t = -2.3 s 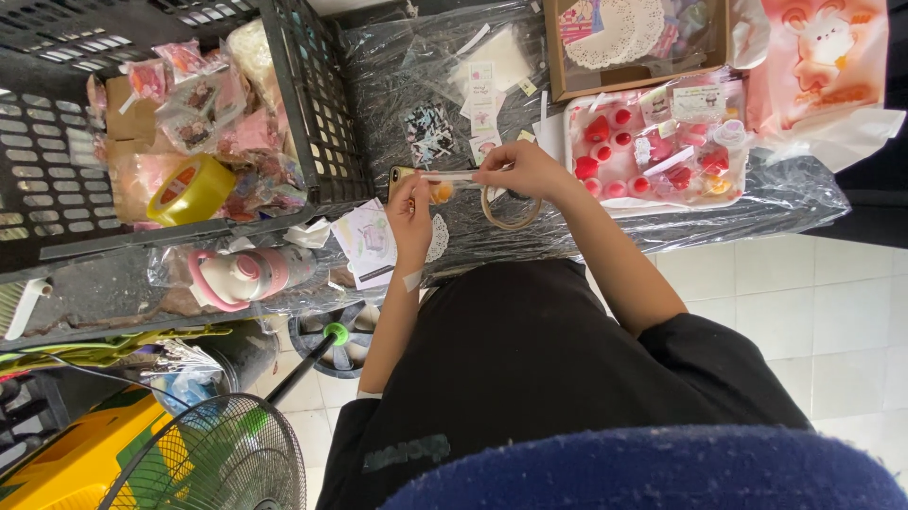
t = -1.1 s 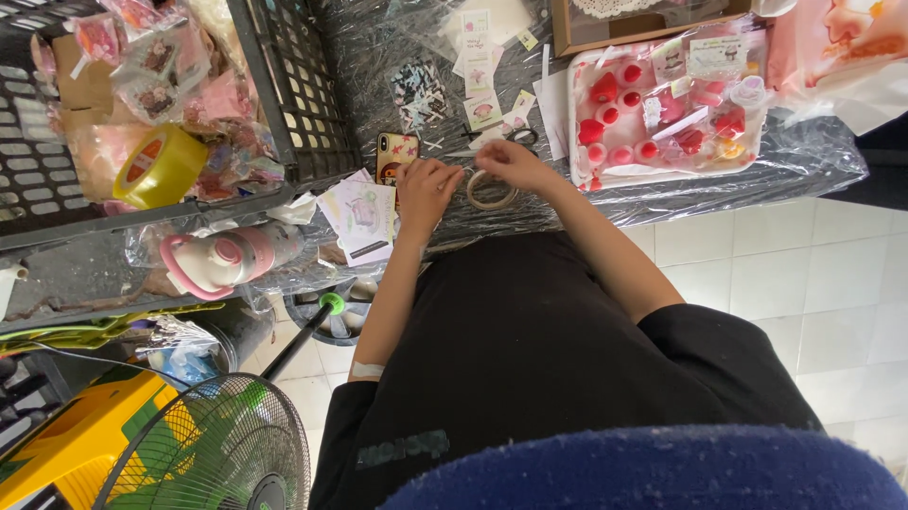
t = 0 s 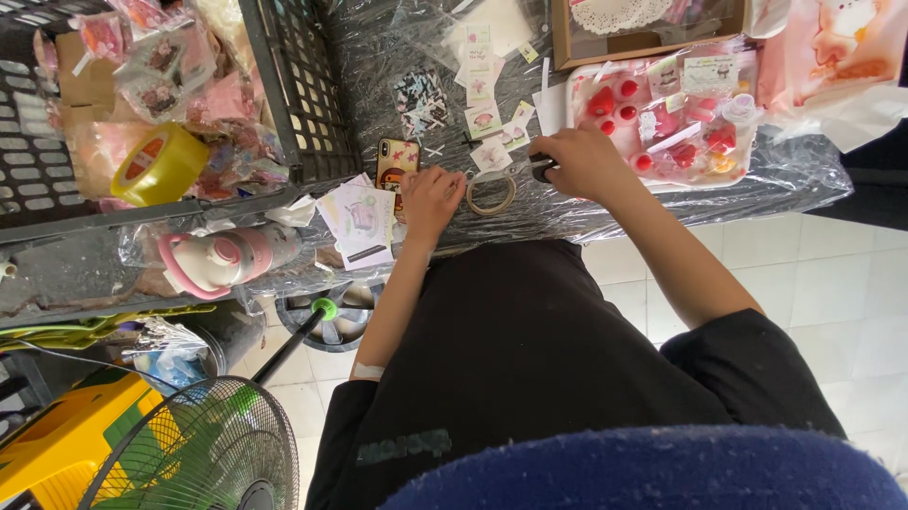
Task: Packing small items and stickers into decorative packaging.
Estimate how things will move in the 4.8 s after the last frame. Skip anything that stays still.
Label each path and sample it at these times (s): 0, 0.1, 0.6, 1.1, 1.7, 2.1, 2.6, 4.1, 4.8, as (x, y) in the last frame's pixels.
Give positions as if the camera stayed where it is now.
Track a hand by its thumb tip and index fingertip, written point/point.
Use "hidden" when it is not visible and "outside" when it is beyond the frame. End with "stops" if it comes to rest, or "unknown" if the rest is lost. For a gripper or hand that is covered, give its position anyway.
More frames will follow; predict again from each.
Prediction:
thin roll of double-sided tape: (491, 193) (491, 193) (491, 193) (491, 193) (491, 193) (491, 193) (491, 193) (495, 173) (491, 179)
black-handled scissors: (533, 163) (532, 166) (534, 166) (524, 166) (519, 167) (506, 168) (505, 167) (539, 137) (539, 137)
small clear bag with orange item: hidden hidden hidden hidden hidden hidden hidden (445, 183) (464, 179)
left hand: (463, 177)/(457, 178) (462, 177)/(457, 178) (460, 176)/(454, 179) (459, 176)/(455, 178) (461, 178)/(456, 181) (461, 179)/(458, 178) (461, 179)/(457, 179) (449, 174)/(446, 174) (437, 179)/(437, 169)
right hand: (553, 175)/(536, 154) (546, 180)/(532, 154) (550, 176)/(537, 154) (539, 176)/(534, 153) (536, 176)/(528, 155) (530, 164)/(523, 157) (522, 158)/(519, 152) (494, 164)/(498, 143) (475, 166)/(471, 156)

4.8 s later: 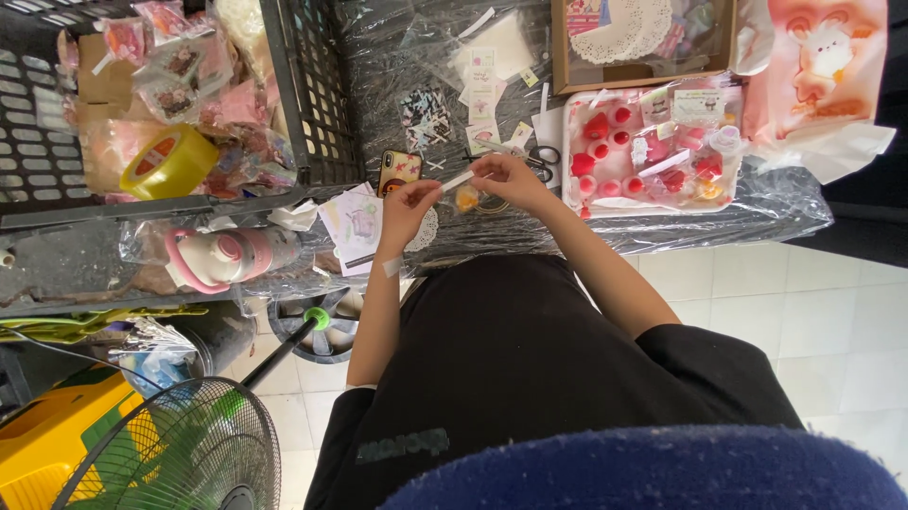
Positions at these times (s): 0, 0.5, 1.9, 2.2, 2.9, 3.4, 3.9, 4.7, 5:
thin roll of double-sided tape: (490, 194) (490, 194) (509, 194) (510, 191) (525, 187) (517, 182) hidden hidden hidden
small clear bag with orange item: (464, 194) (467, 199) (451, 202) (450, 204) (450, 199) (457, 198) (465, 197) (433, 203) (432, 198)
short strip of printed stickers: (515, 142) (515, 142) (503, 158) (499, 160) (499, 165) (510, 156) (499, 168) (471, 178) (471, 178)
left hand: (437, 193)/(437, 184) (443, 194)/(440, 183) (436, 182)/(437, 174) (433, 184)/(435, 179) (428, 186)/(421, 171) (496, 188)/(495, 183) (477, 192)/(473, 190) (419, 196)/(418, 194) (411, 190)/(408, 189)
right hand: (474, 182)/(471, 172) (480, 171)/(475, 172) (485, 216)/(517, 204) (483, 188)/(508, 171) (503, 197)/(492, 177) (506, 192)/(511, 166) (497, 198)/(494, 182) (451, 193)/(452, 186) (444, 183)/(458, 170)

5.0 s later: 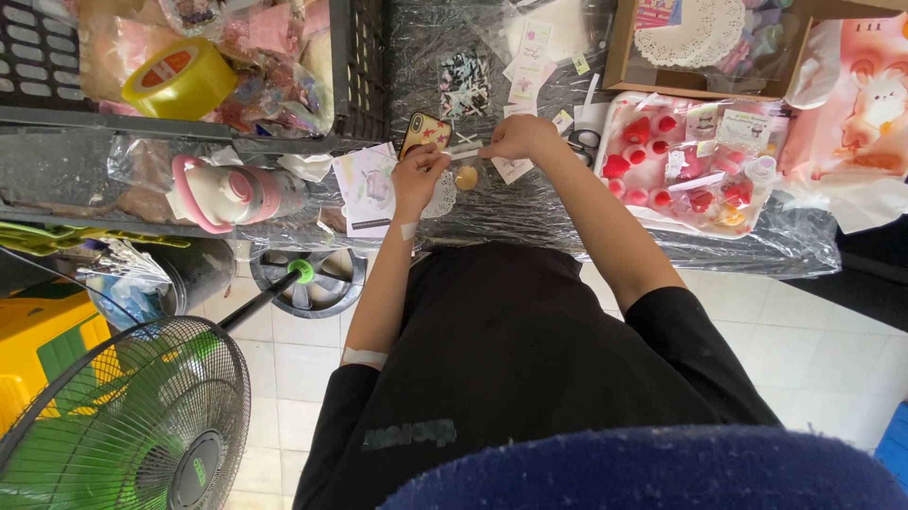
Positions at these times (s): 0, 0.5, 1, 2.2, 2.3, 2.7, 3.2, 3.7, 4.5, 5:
left hand: (446, 158)/(442, 156) (440, 151)/(434, 148) (441, 149)/(434, 150) (443, 154)/(432, 138) (443, 154)/(433, 140) (442, 149)/(439, 139) (464, 148)/(462, 144) (476, 157)/(480, 147) (479, 160)/(483, 151) (484, 160)/(479, 158)
right hand: (482, 158)/(496, 148) (475, 153)/(494, 142) (474, 155)/(492, 143) (476, 156)/(496, 146) (475, 155)/(495, 144) (475, 156)/(487, 147) (475, 156)/(486, 144) (479, 164)/(493, 141) (499, 164)/(507, 135) (494, 166)/(507, 142)

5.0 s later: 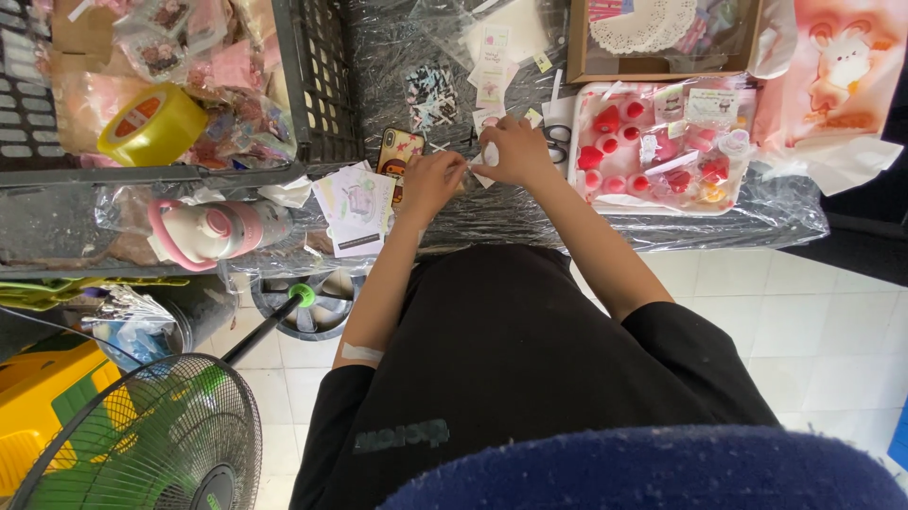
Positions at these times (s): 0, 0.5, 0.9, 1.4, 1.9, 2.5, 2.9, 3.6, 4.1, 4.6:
thin roll of double-sided tape: hidden (497, 181) (497, 181) (489, 169) (487, 171) (504, 161) stops
black-handled scissors: (555, 142) (546, 145) (539, 148) (500, 206) (491, 206) (502, 198) (528, 166) (565, 175) stops
small clear bag with orange item: (461, 177) (457, 172) (454, 168) (450, 163) (449, 167) (449, 170) (443, 168) (473, 163) (500, 152) (527, 146)
short strip of printed stickers: (491, 160) (528, 151) stops
left hand: (464, 166)/(459, 164) (462, 167)/(459, 164) (462, 161)/(459, 157) (452, 151)/(449, 152) (454, 156)/(448, 158) (445, 153)/(439, 156) (437, 146)/(435, 145) (447, 166)/(445, 158) (490, 144)/(491, 119) (516, 138)/(504, 132)
right hand: (475, 171)/(486, 145) (539, 151)/(541, 121) (549, 163)/(553, 142) (502, 202)/(489, 215) (487, 199)/(477, 211) (493, 200)/(495, 196) (526, 176)/(536, 160) (472, 147)/(470, 144) (503, 146)/(505, 138) (551, 135)/(547, 125)

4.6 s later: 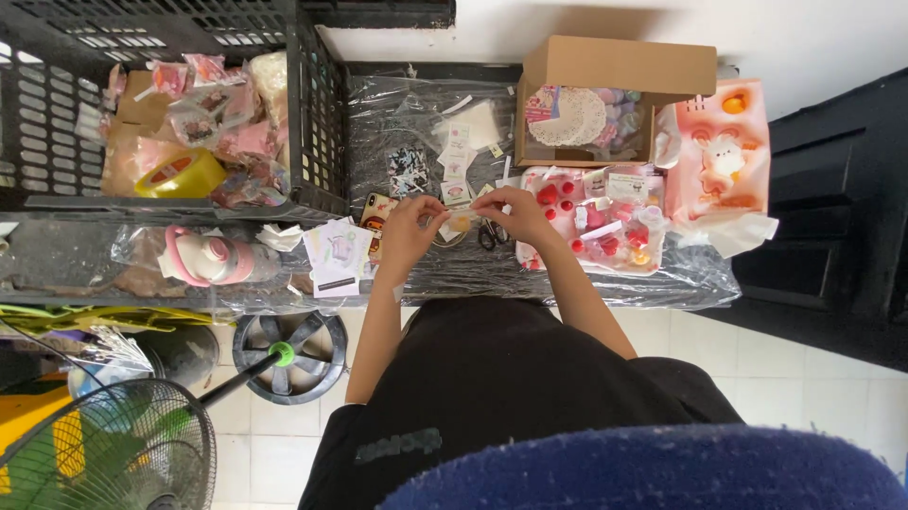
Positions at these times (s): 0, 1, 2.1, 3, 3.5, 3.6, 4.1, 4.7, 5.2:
small clear bag with orange item: (460, 221) (462, 237) (474, 243) (451, 240) (455, 249) (455, 249) (452, 254) (451, 250) (431, 254)
thin white tape backing strip: hidden hidden hidden hidden hidden hidden (433, 239) (430, 232) (460, 218)
left hand: (448, 214)/(439, 210) (445, 240)/(435, 235) (452, 243)/(456, 241) (441, 235)/(447, 230) (451, 245)/(454, 244) (450, 246)/(454, 245) (452, 250)/(450, 247) (445, 253)/(444, 249) (413, 258)/(417, 255)
right hand: (480, 214)/(476, 205) (485, 222)/(481, 207) (489, 218)/(488, 195) (454, 239)/(454, 226) (462, 244)/(461, 236) (462, 246)/(464, 239) (461, 252)/(459, 243) (460, 239)/(453, 236) (479, 210)/(475, 212)

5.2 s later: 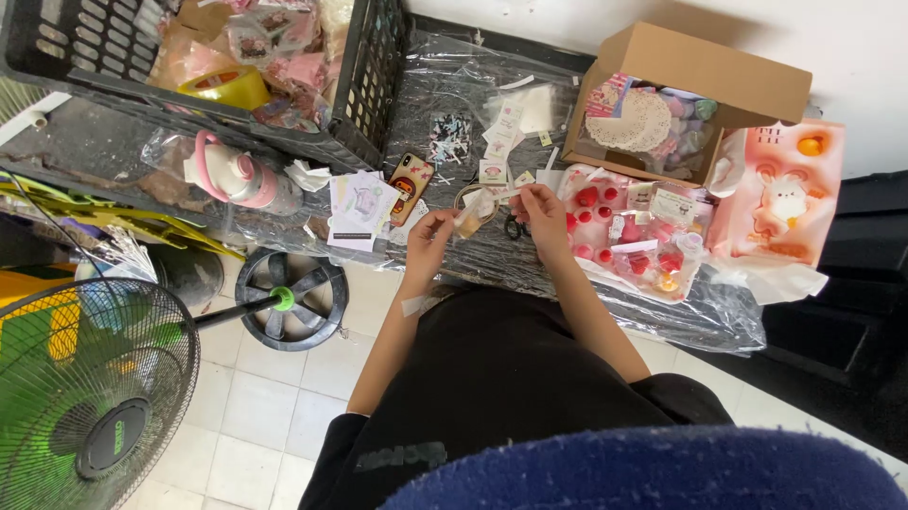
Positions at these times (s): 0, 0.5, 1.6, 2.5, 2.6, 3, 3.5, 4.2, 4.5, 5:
small clear bag with orange item: (470, 221) (439, 229) (513, 169) (526, 164) (524, 165) (522, 170) (515, 182) (513, 197) (513, 201) (507, 202)
left hand: (451, 221)/(456, 219) (407, 227)/(412, 226) (501, 165)/(505, 152) (531, 150)/(525, 137) (528, 151)/(524, 138) (527, 156)/(526, 146) (513, 169)/(514, 165) (513, 186)/(509, 170) (511, 187)/(506, 174) (506, 191)/(502, 176)
right hand: (526, 190)/(520, 191) (521, 206)/(523, 200) (514, 169)/(516, 152) (536, 154)/(534, 146) (533, 157)/(532, 148) (532, 163)/(533, 154) (525, 177)/(522, 170) (522, 185)/(518, 182) (517, 187)/(517, 180) (515, 190)/(512, 189)

